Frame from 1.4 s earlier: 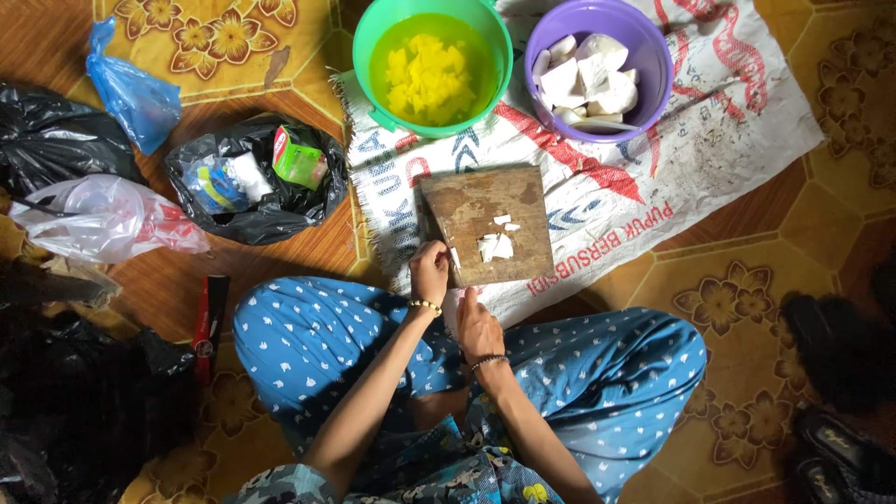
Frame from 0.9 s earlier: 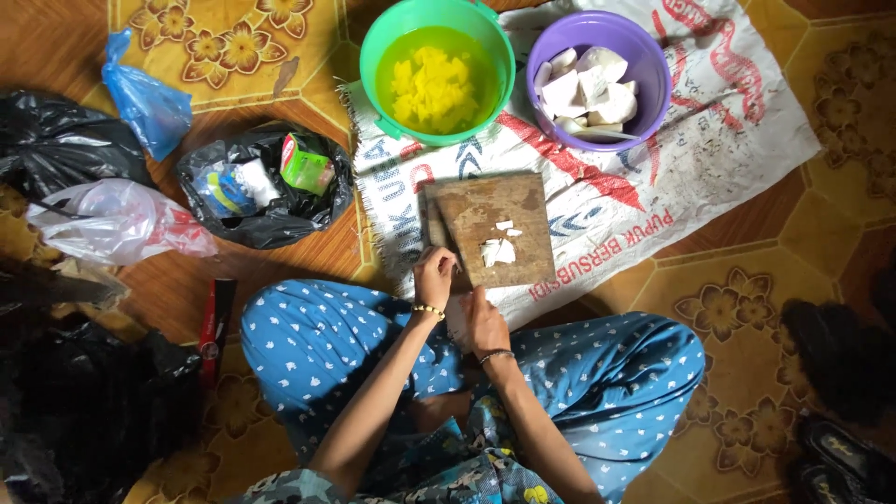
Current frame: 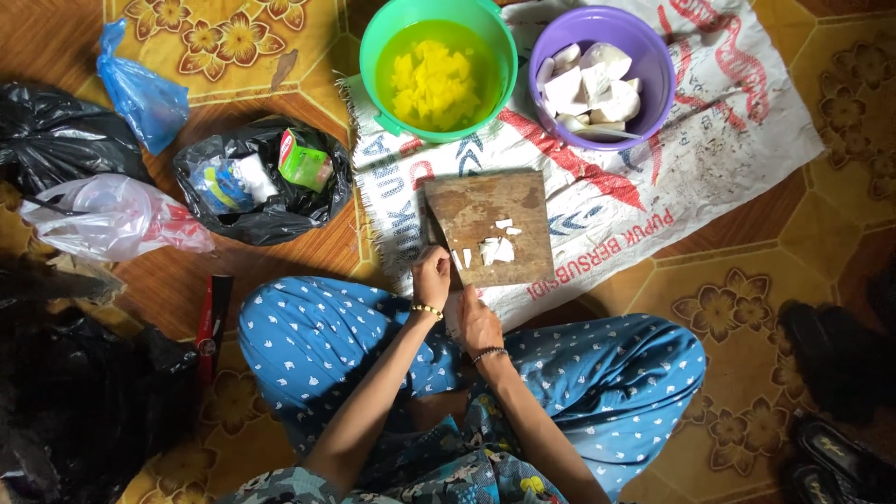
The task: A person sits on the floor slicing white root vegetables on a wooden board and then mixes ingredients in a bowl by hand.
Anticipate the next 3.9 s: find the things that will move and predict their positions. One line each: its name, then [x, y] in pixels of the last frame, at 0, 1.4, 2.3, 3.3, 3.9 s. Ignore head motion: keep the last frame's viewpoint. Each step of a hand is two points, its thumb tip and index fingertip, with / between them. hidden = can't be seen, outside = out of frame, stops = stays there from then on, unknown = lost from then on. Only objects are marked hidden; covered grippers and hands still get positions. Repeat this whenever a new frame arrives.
large knife with red handle: [451, 263] [599, 272] [597, 267] [587, 263] [585, 266]
handful of white root vegetable slices: [497, 249] [493, 238] [426, 63] [438, 94] hidden
left hand: [446, 260]/[448, 260] [508, 242]/[507, 234] [432, 62]/[423, 69] [446, 78]/[446, 71] [425, 34]/[442, 61]
right hand: [461, 303]/[465, 299] [603, 301]/[586, 293] [601, 291]/[584, 292] [590, 288]/[574, 284] [589, 289]/[572, 284]

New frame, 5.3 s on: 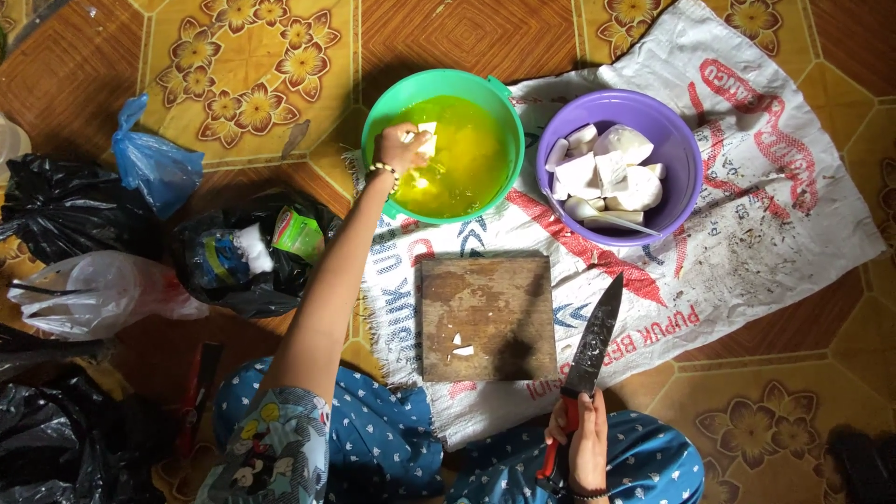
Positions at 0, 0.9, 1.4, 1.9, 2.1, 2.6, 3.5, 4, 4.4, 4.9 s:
left hand: [427, 137]/[423, 139] [444, 150]/[435, 146] [465, 183]/[475, 134] [451, 178]/[462, 148] [435, 141]/[431, 142] [435, 206]/[446, 166] [434, 148]/[430, 155] [440, 206]/[456, 164] [457, 193]/[465, 174] [426, 163]/[440, 146]

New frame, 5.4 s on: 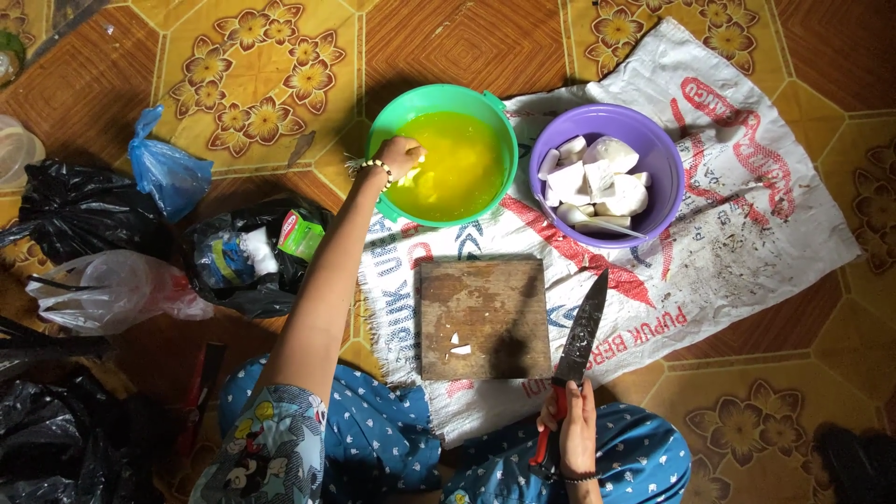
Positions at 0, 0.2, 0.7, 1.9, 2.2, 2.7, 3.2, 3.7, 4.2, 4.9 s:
large knife with red handle: [573, 360] [572, 357] [571, 362] [579, 352] [580, 356] [580, 359] [571, 367] [444, 347] [489, 350] [481, 347]
white root vegetable wedge: [598, 176] [598, 176] [598, 176] [612, 171] [603, 176] [450, 301] [429, 316] [401, 299] [443, 336] [463, 351]
left hand: [418, 153]/[421, 155] [414, 152]/[413, 159] [404, 150]/[422, 142] [605, 186]/[620, 183] [597, 188]/[613, 151] [465, 302]/[464, 278] [450, 305]/[435, 279] [419, 275]/[413, 270] [454, 323]/[460, 310] [448, 324]/[451, 326]
right hand: [573, 384]/[559, 377] [572, 383]/[558, 377] [571, 386]/[558, 380] [577, 375]/[564, 374] [579, 377]/[565, 368] [579, 385]/[569, 380] [563, 392]/[555, 386] [452, 389]/[461, 388] [488, 387]/[492, 385] [481, 388]/[485, 385]

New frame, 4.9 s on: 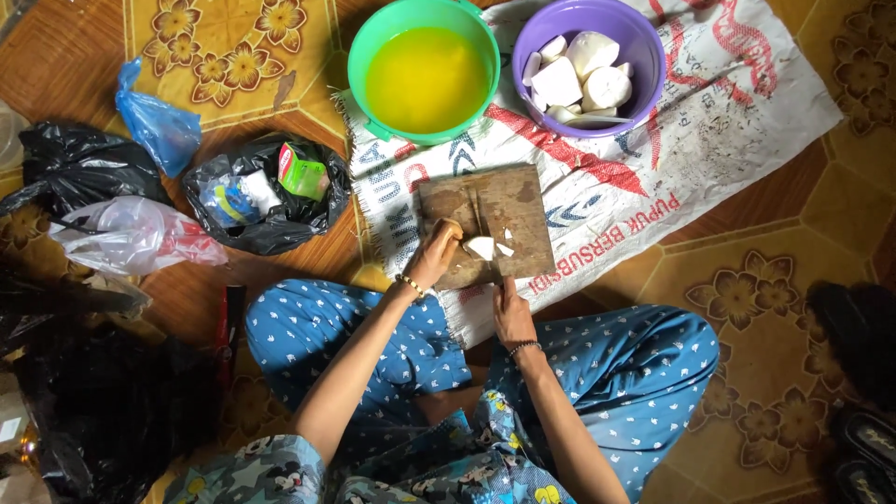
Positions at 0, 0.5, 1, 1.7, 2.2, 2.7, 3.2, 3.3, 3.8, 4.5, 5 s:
large knife with red handle: [490, 252] [485, 257] [490, 255] [487, 252] [471, 254] [472, 252] [466, 236] [463, 236] [467, 242] [470, 261] [475, 254]
white root vegetable wedge: [479, 248] [471, 246] [462, 239] [454, 233] [453, 233] [456, 230] [461, 229] [462, 232] stops
left hand: [455, 238]/[459, 237] [472, 253]/[480, 232] [466, 246]/[457, 231] [448, 238]/[446, 228] [446, 236]/[447, 231] [452, 230]/[464, 221] [453, 233]/[464, 219] [454, 234]/[464, 221] [455, 245]/[464, 233] stops
right hand: [495, 288]/[497, 287] [490, 290]/[493, 286] [494, 290]/[497, 288] [490, 289]/[492, 286] [475, 289]/[478, 287] [477, 289]/[482, 288] [470, 274]/[475, 272] [471, 275]/[475, 272] [471, 280]/[476, 282] [475, 301]/[479, 301] [480, 295]/[485, 293]

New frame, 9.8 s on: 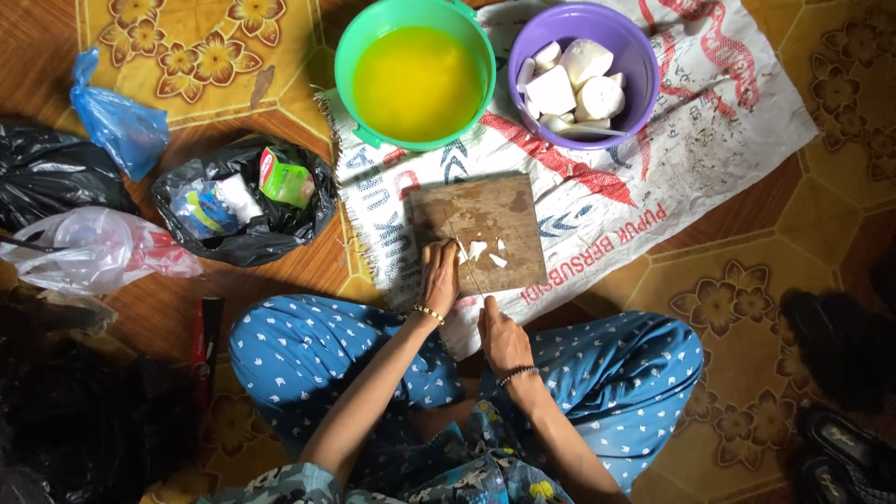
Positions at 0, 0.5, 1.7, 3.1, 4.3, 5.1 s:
right hand: [482, 316]/[486, 313] [485, 313]/[490, 308] [480, 308]/[485, 302] [471, 305]/[477, 283] [475, 301]/[478, 297] [482, 307]/[486, 304]

